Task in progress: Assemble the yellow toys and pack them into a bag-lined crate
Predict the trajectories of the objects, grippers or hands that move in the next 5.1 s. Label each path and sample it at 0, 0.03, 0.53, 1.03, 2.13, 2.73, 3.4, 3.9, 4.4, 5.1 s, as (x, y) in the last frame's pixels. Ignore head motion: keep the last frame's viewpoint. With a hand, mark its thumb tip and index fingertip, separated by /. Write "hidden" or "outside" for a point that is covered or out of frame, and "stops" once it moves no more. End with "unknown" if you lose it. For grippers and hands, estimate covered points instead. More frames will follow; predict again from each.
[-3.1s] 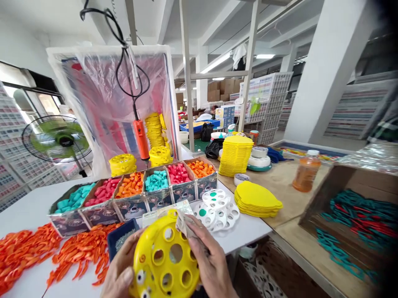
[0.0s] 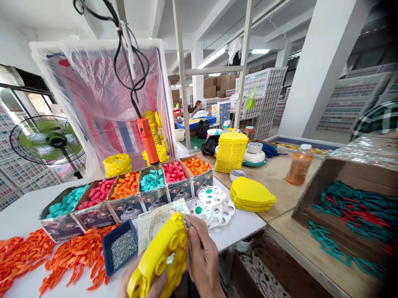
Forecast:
yellow chick toy shell: (160, 258) (159, 258) (152, 252) (147, 246) (153, 233) (151, 231) (153, 232) (156, 245) (170, 254) (181, 254)
grey wiping cloth: (187, 222) (186, 221) (181, 225) (191, 264) (171, 237) (172, 243) (235, 275) (266, 274) (254, 292) hidden
right hand: (190, 231)/(183, 220) (190, 232)/(182, 220) (187, 230)/(182, 214) (201, 254)/(193, 247) (178, 244)/(169, 237) (178, 252)/(170, 243) (233, 255)/(228, 241) (269, 290)/(257, 281) (257, 281)/(249, 276) (199, 247)/(195, 241)

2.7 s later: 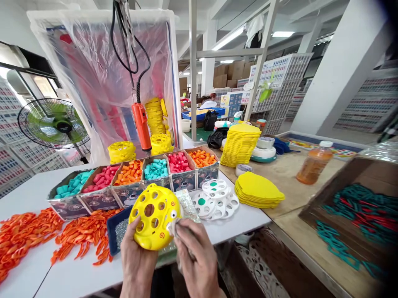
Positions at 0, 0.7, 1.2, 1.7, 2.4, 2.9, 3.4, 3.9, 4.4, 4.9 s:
yellow chick toy shell: (154, 218) (156, 219) (159, 231) (172, 240) (184, 242) (177, 239) (156, 253) (160, 249) (168, 232) (170, 225)
grey wiping cloth: (175, 232) (237, 266) (265, 265) (252, 281) hidden hidden hidden hidden hidden hidden
left hand: (145, 217)/(142, 203) (139, 216)/(143, 202) (146, 221)/(149, 212) (159, 232)/(159, 218) (152, 252)/(163, 228) (158, 235)/(156, 221) (141, 247)/(136, 234) (144, 236)/(143, 228) (156, 217)/(157, 213) (161, 210)/(162, 207)
right hand: (181, 241)/(174, 232) (236, 247)/(232, 234) (267, 280)/(255, 271) (257, 272)/(248, 266) (203, 238)/(198, 231) (187, 257)/(179, 243) (202, 232)/(201, 230) (185, 236)/(184, 236) (191, 221)/(190, 220) (195, 194)/(194, 195)

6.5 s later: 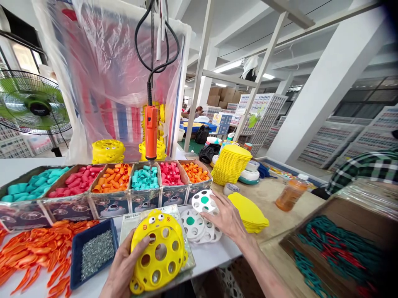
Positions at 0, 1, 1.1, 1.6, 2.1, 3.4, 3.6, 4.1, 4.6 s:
yellow chick toy shell: (159, 250) (157, 248) (157, 247) (153, 247) (155, 248) (155, 246) (154, 247) (150, 250) (154, 267)
white perforated disc with green center: (205, 201) (171, 252) (172, 251) (169, 249) (171, 250) (162, 247) (157, 250) (150, 253) (152, 284)
left hand: (154, 234)/(150, 224) (138, 234)/(146, 230) (138, 236)/(143, 230) (150, 241)/(144, 229) (157, 247)/(147, 233) (147, 238)/(137, 225) (143, 239)/(138, 228) (141, 241)/(138, 229) (144, 260)/(130, 231)
right hand: (203, 211)/(209, 196) (164, 297)/(180, 243) (164, 293)/(180, 242) (163, 281)/(177, 243) (164, 286)/(178, 244) (162, 267)/(178, 219) (172, 254)/(175, 221) (179, 254)/(174, 223) (178, 264)/(162, 252)

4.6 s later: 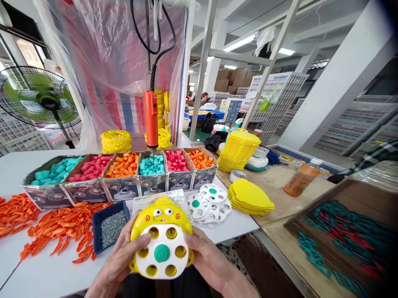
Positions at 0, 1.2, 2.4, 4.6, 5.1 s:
yellow chick toy shell: (162, 238) (166, 227) (171, 221) outside outside
white perforated disc with green center: (162, 252) (160, 237) (170, 225) outside outside
left hand: (152, 231)/(140, 210) (167, 250)/(162, 210) (166, 240)/(149, 205) outside/(77, 291) unknown
right hand: (183, 234)/(168, 226) (180, 227)/(175, 223) (187, 223)/(181, 210) (87, 241)/(82, 247) (76, 246)/(74, 255)

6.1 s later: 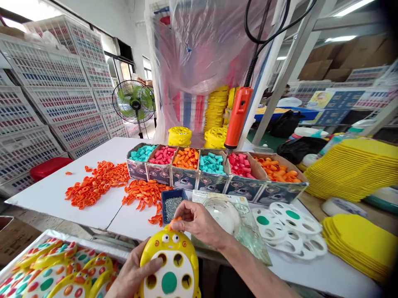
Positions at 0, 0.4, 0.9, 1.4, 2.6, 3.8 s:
yellow chick toy shell: (169, 268) (175, 270) (176, 270) (178, 272) (187, 281) (186, 269)
white perforated disc with green center: (169, 280) (175, 282) (179, 284) (180, 288) outside (190, 282)
small orange plastic comb piece: (173, 223) (175, 230) (177, 236) (185, 238) (198, 254) (204, 251)
left hand: (167, 257)/(168, 243) (171, 259)/(171, 246) (175, 267)/(172, 259) (180, 272)/(172, 265) (175, 292)/(176, 261) (186, 277)/(187, 267)
right hand: (169, 231)/(175, 221) (172, 233)/(174, 230) (179, 235)/(181, 235) (181, 242)/(177, 238) (201, 260)/(187, 254) (203, 254)/(194, 252)

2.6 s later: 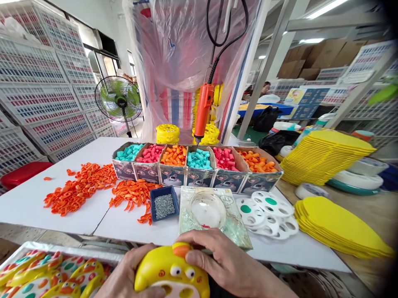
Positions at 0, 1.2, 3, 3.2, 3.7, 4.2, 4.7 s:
yellow chick toy shell: (172, 276) (171, 264) hidden hidden hidden (154, 267) (161, 266)
white perforated disc with green center: (173, 292) (175, 276) hidden hidden hidden (154, 279) (162, 278)
small orange plastic comb piece: (181, 248) (188, 245) hidden hidden hidden (154, 227) (160, 223)
orange plastic beak piece: hidden hidden hidden hidden (139, 195) (155, 214) (166, 228)
left hand: (160, 288)/(163, 258) (173, 271)/(173, 261) unknown
right hand: (184, 253)/(171, 249) (186, 248)/(179, 246) (143, 197)/(140, 201) (142, 198)/(140, 203) (140, 198)/(137, 194) (154, 222)/(154, 211) (167, 233)/(163, 220)

